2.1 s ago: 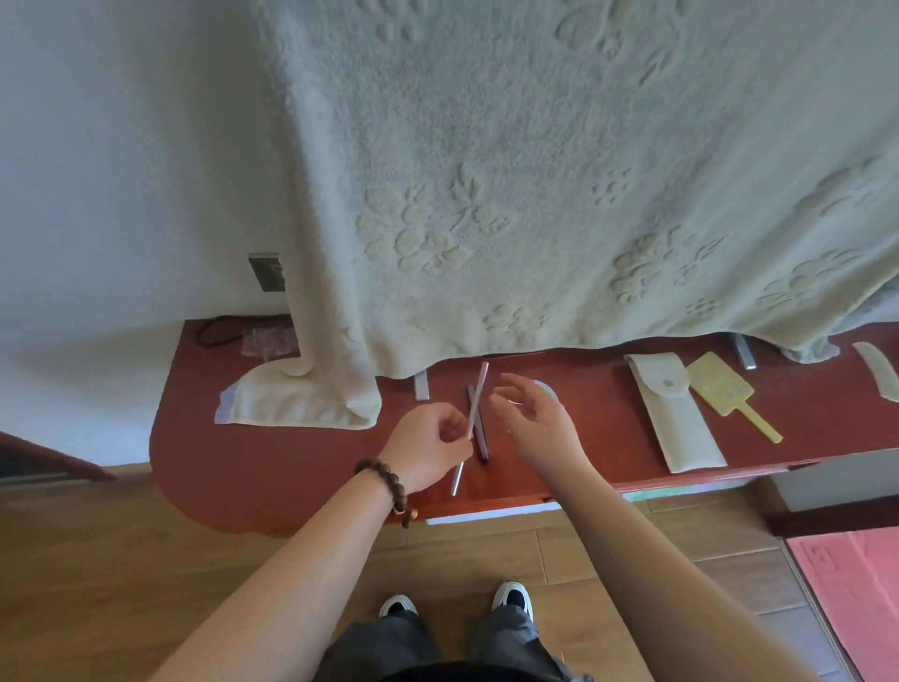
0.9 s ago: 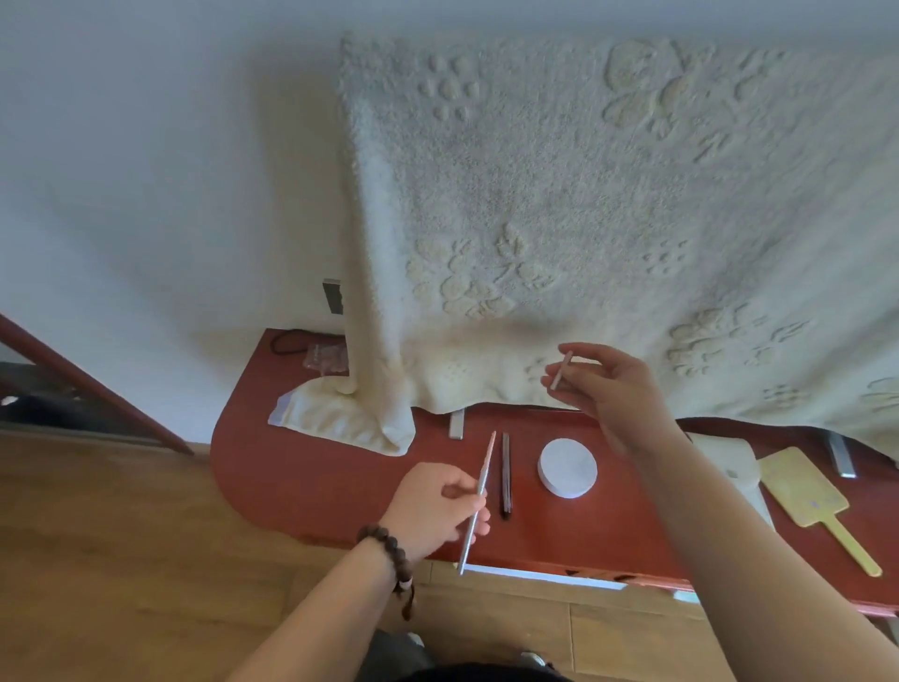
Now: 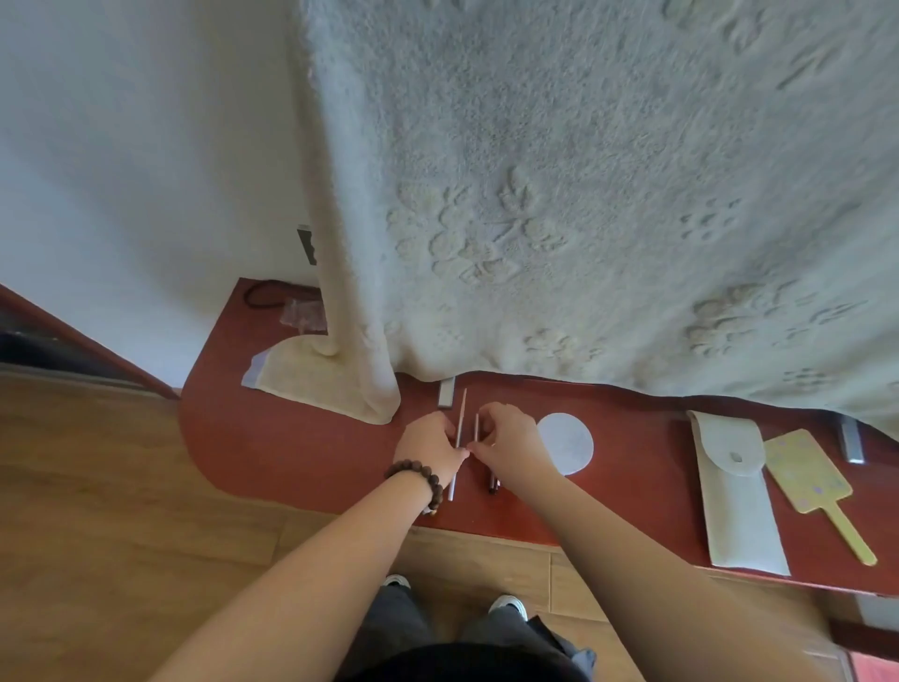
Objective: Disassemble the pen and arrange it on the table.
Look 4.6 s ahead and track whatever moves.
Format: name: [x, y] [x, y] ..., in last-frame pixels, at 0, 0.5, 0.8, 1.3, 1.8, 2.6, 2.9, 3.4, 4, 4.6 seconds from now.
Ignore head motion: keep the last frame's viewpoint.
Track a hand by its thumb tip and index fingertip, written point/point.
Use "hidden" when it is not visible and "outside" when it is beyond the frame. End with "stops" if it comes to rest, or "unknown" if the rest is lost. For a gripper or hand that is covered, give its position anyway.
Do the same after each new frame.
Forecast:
dark cosmetic pen: [493, 478] [493, 478] [515, 453] [518, 483] [496, 446] [517, 436] [466, 443] [499, 430] [496, 434] [502, 424]
short dark pen cap: hidden hidden [517, 418] [509, 412] [500, 405] [532, 393] [569, 370] [520, 422] [515, 436] [515, 438]
left hand: [467, 444]/[458, 437] [466, 445]/[449, 436] [466, 447]/[448, 438] [452, 435]/[448, 433] [471, 441]/[463, 439] [515, 436]/[512, 441] [470, 441]/[469, 447] [495, 458]/[493, 452] [502, 456]/[481, 459] [546, 457]/[528, 423]
right hand: [475, 444]/[478, 420] [479, 418]/[491, 412] [500, 419]/[513, 407] [520, 427]/[520, 406] [498, 416]/[500, 395] [535, 395]/[528, 372] [570, 371]/[565, 355] [513, 436]/[520, 400] [505, 450]/[514, 407] [553, 461]/[579, 402]

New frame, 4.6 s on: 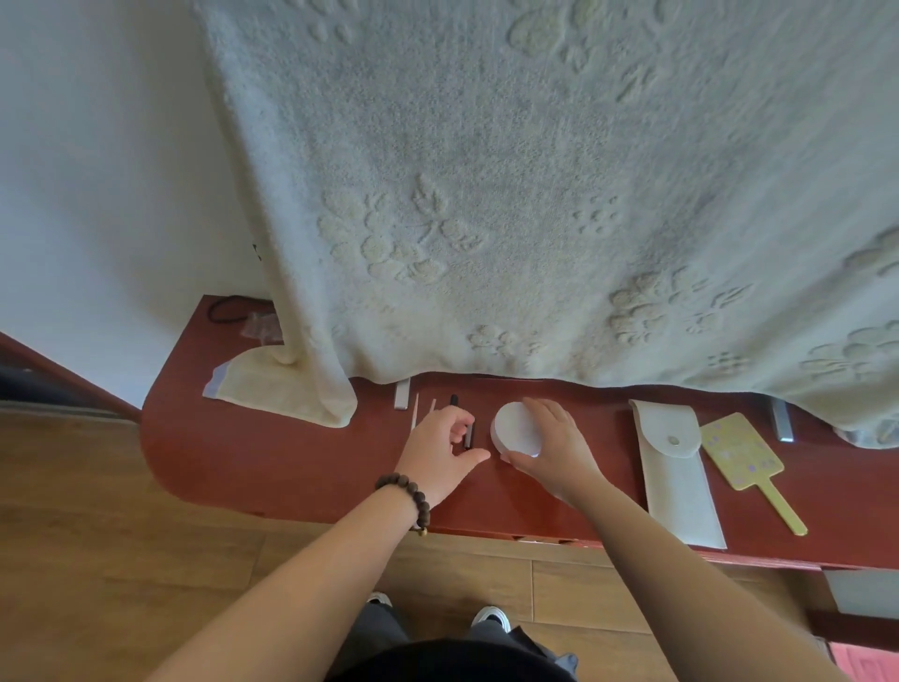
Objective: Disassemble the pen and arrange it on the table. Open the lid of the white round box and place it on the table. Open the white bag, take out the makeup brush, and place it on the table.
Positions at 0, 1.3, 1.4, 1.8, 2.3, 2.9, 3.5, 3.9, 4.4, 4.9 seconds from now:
white round box: [517, 430] [519, 451] [516, 447] [513, 446] [539, 450] stops
white snap pouch: [677, 474] [677, 474] [677, 474] [677, 474] [677, 474] [677, 474] [686, 482] [705, 512] [713, 535] [657, 519]
left hand: [490, 446]/[474, 416] [522, 477]/[495, 429] [519, 473]/[490, 426] [513, 474]/[485, 425] [533, 469]/[506, 426] [623, 502]/[619, 474] [708, 482]/[654, 438] [718, 517]/[688, 473] [702, 545]/[682, 487] [680, 548]/[658, 480]
right hand: [501, 451]/[525, 395] [519, 372]/[513, 396] [511, 373]/[507, 394] [510, 380]/[514, 413] [583, 408]/[575, 429] [672, 501]/[715, 482] [709, 508]/[710, 490] [745, 479]/[724, 421] [797, 389]/[770, 408] [684, 380]/[674, 394]

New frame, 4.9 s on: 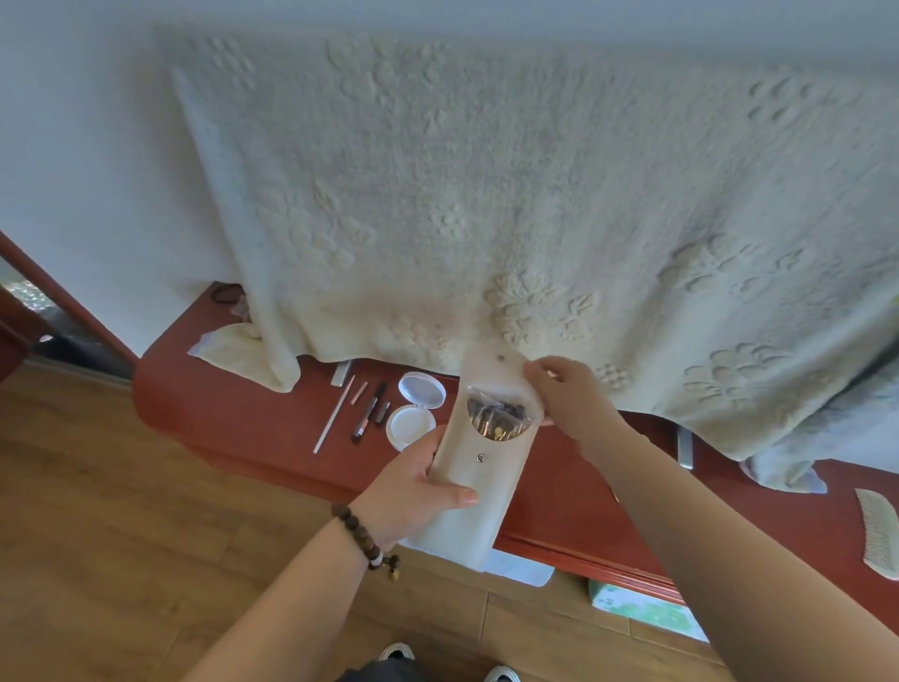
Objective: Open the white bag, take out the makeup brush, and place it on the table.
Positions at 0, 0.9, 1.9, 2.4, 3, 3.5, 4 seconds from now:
white snap pouch: [475, 475] [444, 474] [376, 519] [364, 532] [379, 507] [393, 507] [398, 511]
makeup brush in clear sleeve: hidden [482, 389] [486, 437] [455, 445] [430, 466] stops
makeup brush in clear sleeve: hidden hidden hidden hidden hidden [418, 430] [433, 414]
left hand: [477, 494]/[481, 442] [446, 484]/[444, 445] [378, 528]/[373, 487] [372, 539]/[364, 497] [388, 514]/[380, 473] [402, 515]/[398, 467] [406, 520]/[404, 473]
right hand: [525, 365]/[518, 378] [481, 380]/[491, 389] [489, 410]/[495, 413] [455, 425]/[466, 429] [401, 418]/[389, 396] [412, 427]/[408, 429] [424, 408]/[428, 413]

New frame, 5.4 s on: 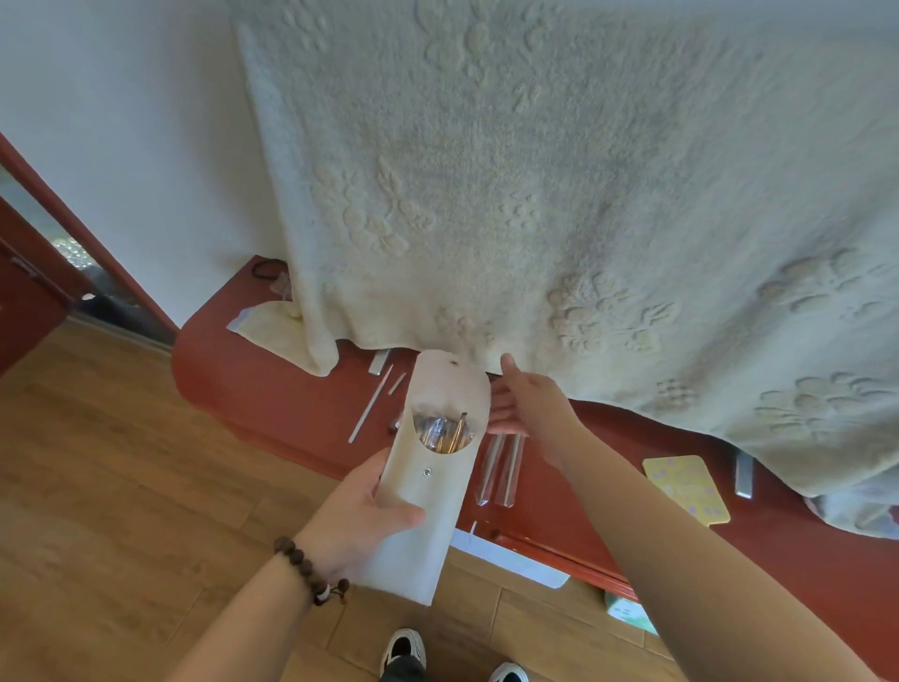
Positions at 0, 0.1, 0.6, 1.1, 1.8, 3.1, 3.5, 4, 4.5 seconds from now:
white snap pouch: [421, 499] [441, 495] [482, 476] [488, 468] [492, 470] [562, 486] [575, 475] [572, 477] [573, 468]
left hand: [426, 514]/[431, 466] [444, 514]/[449, 464] [493, 474]/[495, 431] [496, 442]/[504, 421] [502, 442]/[502, 429] [570, 482]/[573, 453] [529, 476]/[517, 433] [516, 464]/[505, 420] [547, 475]/[547, 431]
right hand: [500, 357]/[487, 395] [506, 343]/[478, 373] [516, 374]/[506, 380] [514, 381]/[498, 377] [502, 402]/[492, 391] [577, 493]/[579, 434] [591, 477]/[590, 434] [540, 503]/[578, 449] [631, 506]/[675, 467]

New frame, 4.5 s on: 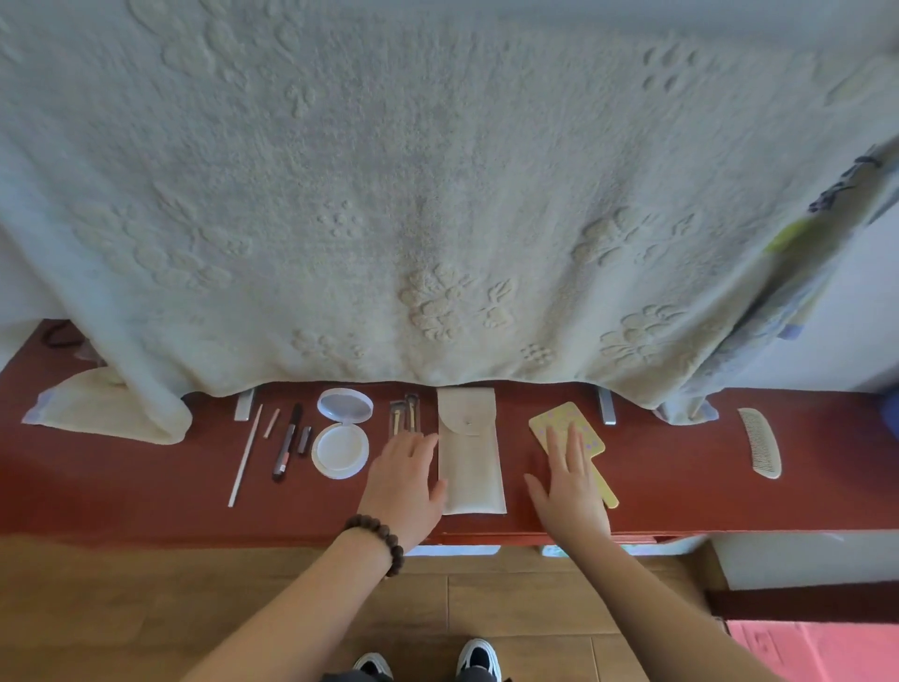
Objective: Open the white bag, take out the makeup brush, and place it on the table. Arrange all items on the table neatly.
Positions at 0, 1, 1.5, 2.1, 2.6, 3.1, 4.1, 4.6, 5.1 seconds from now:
yellow hand mirror: [566, 432] [539, 441] stops
white comb: [761, 443] [761, 443] [757, 438] [643, 448] [610, 463] [617, 463] [607, 461] [599, 451] [599, 451]
left hand: [446, 469]/[436, 425] [539, 507]/[531, 453] [545, 509]/[516, 447] [529, 509]/[497, 445] [523, 514]/[500, 447] [511, 529]/[489, 462] [492, 544]/[487, 477] [499, 487]/[486, 420] [494, 513]/[481, 423]
right hand: [526, 468]/[553, 420] [742, 462]/[776, 463] [737, 444]/[776, 444] [645, 454]/[651, 447] [616, 467]/[624, 464] [542, 520]/[553, 463] [593, 488]/[618, 454] [516, 468]/[522, 427] [529, 470]/[532, 428]

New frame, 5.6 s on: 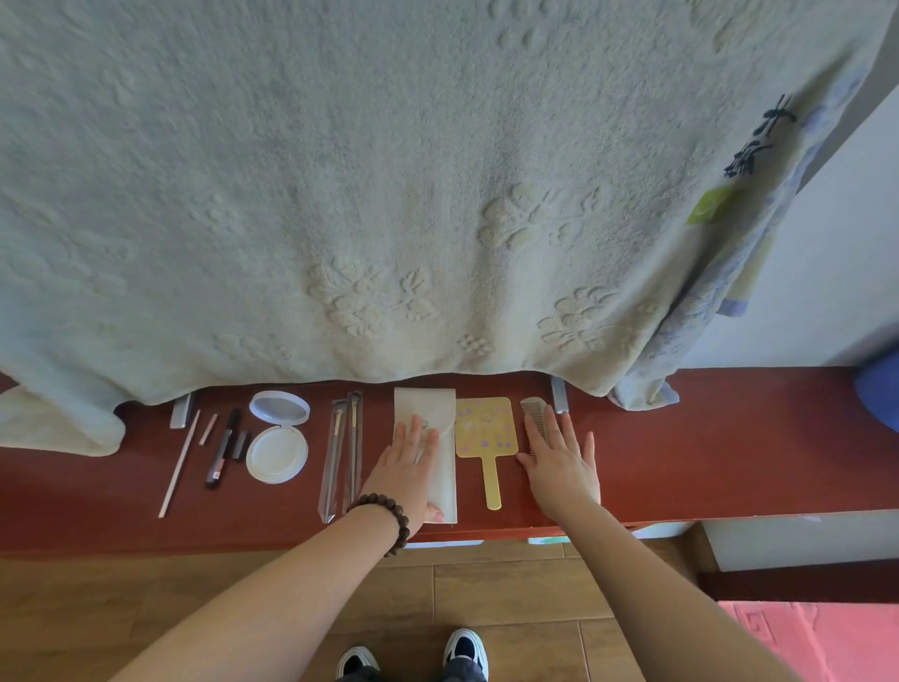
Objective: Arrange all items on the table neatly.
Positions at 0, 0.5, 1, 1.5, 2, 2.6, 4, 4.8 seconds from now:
makeup brush in clear sleeve: [333, 461] [333, 461] [333, 461] [329, 449] [331, 449] [332, 449] [312, 434] [312, 434]
left hand: [439, 503]/[432, 420] [441, 502]/[430, 422] [352, 501]/[342, 457] [348, 532]/[337, 464] [357, 530]/[342, 463] [355, 537]/[344, 470] [263, 541]/[241, 495] [193, 517]/[191, 461]
right hand: [520, 444]/[530, 408] [473, 467]/[481, 426] [378, 468]/[380, 422] [339, 477]/[349, 427] [334, 491]/[352, 438] [350, 482]/[360, 430] [291, 454]/[296, 403] [202, 477]/[211, 433]

